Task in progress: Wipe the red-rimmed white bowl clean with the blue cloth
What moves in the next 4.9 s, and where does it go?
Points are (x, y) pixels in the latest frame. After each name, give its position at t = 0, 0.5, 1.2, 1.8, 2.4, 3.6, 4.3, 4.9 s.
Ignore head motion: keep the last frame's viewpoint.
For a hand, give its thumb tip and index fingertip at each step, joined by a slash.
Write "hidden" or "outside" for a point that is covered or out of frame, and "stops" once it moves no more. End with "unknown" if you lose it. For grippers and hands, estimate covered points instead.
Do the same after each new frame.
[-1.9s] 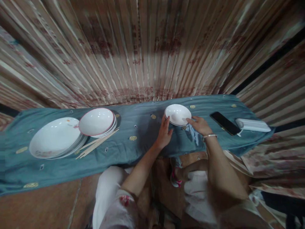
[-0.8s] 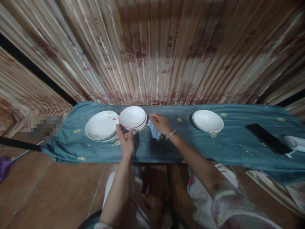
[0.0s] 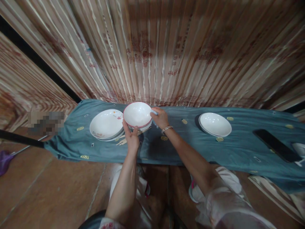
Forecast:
red-rimmed white bowl: (138, 114) (157, 114) (174, 123) (174, 126) (177, 129) stops
blue cloth: (154, 116) (176, 121) (195, 126) (172, 128) (168, 127) (177, 124) (162, 127) (165, 136)
left hand: (138, 125)/(124, 117) (156, 128)/(142, 118) (169, 133)/(161, 124) (172, 135)/(162, 126) (173, 138)/(164, 128) (172, 137)/(163, 126) (169, 137)/(162, 128) (160, 129)/(162, 129)
right hand: (151, 113)/(148, 111) (173, 115)/(171, 110) (203, 116)/(195, 114) (176, 131)/(172, 124) (168, 131)/(165, 126) (182, 126)/(177, 123) (167, 133)/(159, 128) (170, 142)/(165, 142)

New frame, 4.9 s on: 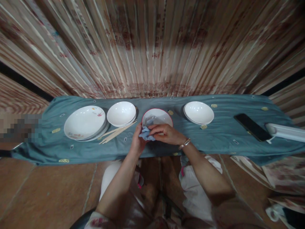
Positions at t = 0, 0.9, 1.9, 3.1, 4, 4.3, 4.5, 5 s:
red-rimmed white bowl: (157, 122) (154, 123) (160, 124) (164, 124) (155, 124) (154, 123) (156, 122) (159, 122)
blue cloth: (148, 130) hidden (152, 124) (149, 119) (163, 116) (162, 122) (154, 125) (149, 123)
left hand: (142, 124)/(145, 123) (145, 125)/(143, 120) (149, 127)/(148, 124) (149, 126)/(150, 122) (147, 125)/(145, 121) stops

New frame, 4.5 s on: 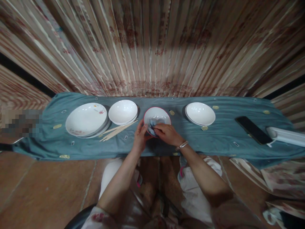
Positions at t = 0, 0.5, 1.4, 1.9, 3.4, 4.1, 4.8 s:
red-rimmed white bowl: (157, 122) (160, 121) (156, 121) (164, 125) (161, 123) (161, 122) (157, 124)
blue cloth: (155, 124) (150, 122) (161, 123) (164, 112) (162, 124) (154, 127) (162, 127)
left hand: (149, 124)/(146, 119) (147, 123)/(149, 120) (145, 121)/(145, 119) (154, 122)/(155, 119) (152, 124)/(149, 121) stops
right hand: (155, 130)/(153, 132) (150, 130)/(145, 127) (160, 140)/(160, 131) (163, 123)/(162, 113) (162, 131)/(162, 133) (153, 141)/(151, 135) (163, 137)/(163, 138)

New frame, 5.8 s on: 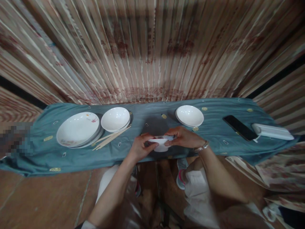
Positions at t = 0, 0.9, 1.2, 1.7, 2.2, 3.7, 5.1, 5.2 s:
red-rimmed white bowl: (160, 143) (150, 135) (149, 136) (148, 137) (149, 139) (153, 134) (152, 128) (152, 130)
blue cloth: (169, 138) (154, 126) (152, 125) (152, 129) (145, 129) (157, 122) (160, 134) (161, 135)
left hand: (159, 144)/(158, 142) (148, 131)/(147, 132) (149, 134)/(149, 131) (148, 134)/(150, 130) (149, 136)/(151, 131) (151, 135)/(154, 131) (153, 140)/(155, 132) (149, 138)/(153, 132)
right hand: (163, 146)/(164, 144) (163, 127)/(157, 126) (155, 131)/(156, 119) (157, 129)/(151, 127) (151, 133)/(144, 123) (158, 120)/(152, 118) (154, 126)/(152, 129) (154, 125)/(152, 129)

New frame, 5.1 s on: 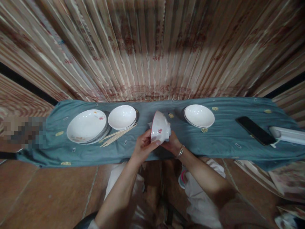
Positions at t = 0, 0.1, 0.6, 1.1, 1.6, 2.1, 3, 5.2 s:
red-rimmed white bowl: (160, 128) (159, 130) (155, 137) (149, 131) (144, 129) (146, 130) (158, 142) (155, 135)
blue cloth: (167, 134) (168, 135) (169, 133) (163, 135) (157, 132) (153, 129) (155, 131) (169, 136)
left hand: (162, 141)/(163, 132) (158, 139)/(161, 132) (153, 133)/(153, 133) (144, 126)/(144, 124) (139, 123)/(141, 121) (147, 127)/(147, 124) (167, 141)/(159, 148) (154, 132)/(154, 136)
right hand: (162, 125)/(158, 129) (162, 125)/(159, 128) (162, 125)/(159, 128) (165, 125)/(156, 123) (154, 140)/(160, 123) (154, 142)/(152, 125) (160, 140)/(149, 128) (161, 127)/(160, 130)

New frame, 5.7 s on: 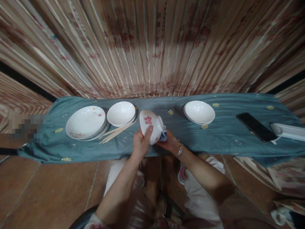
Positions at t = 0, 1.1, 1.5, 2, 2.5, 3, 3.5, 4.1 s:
red-rimmed white bowl: (151, 127) (149, 127) (146, 128) (145, 127) (147, 127) (145, 127) (155, 139) (165, 141)
blue cloth: hidden (158, 125) (157, 126) (158, 124) (160, 128) (160, 126) (151, 127) (166, 124)
left hand: (152, 127)/(153, 130) (150, 125)/(151, 125) (146, 124)/(147, 124) (144, 124)/(146, 123) (146, 125)/(149, 124) (145, 124)/(147, 124) (156, 131)/(154, 137) (168, 141)/(167, 147)

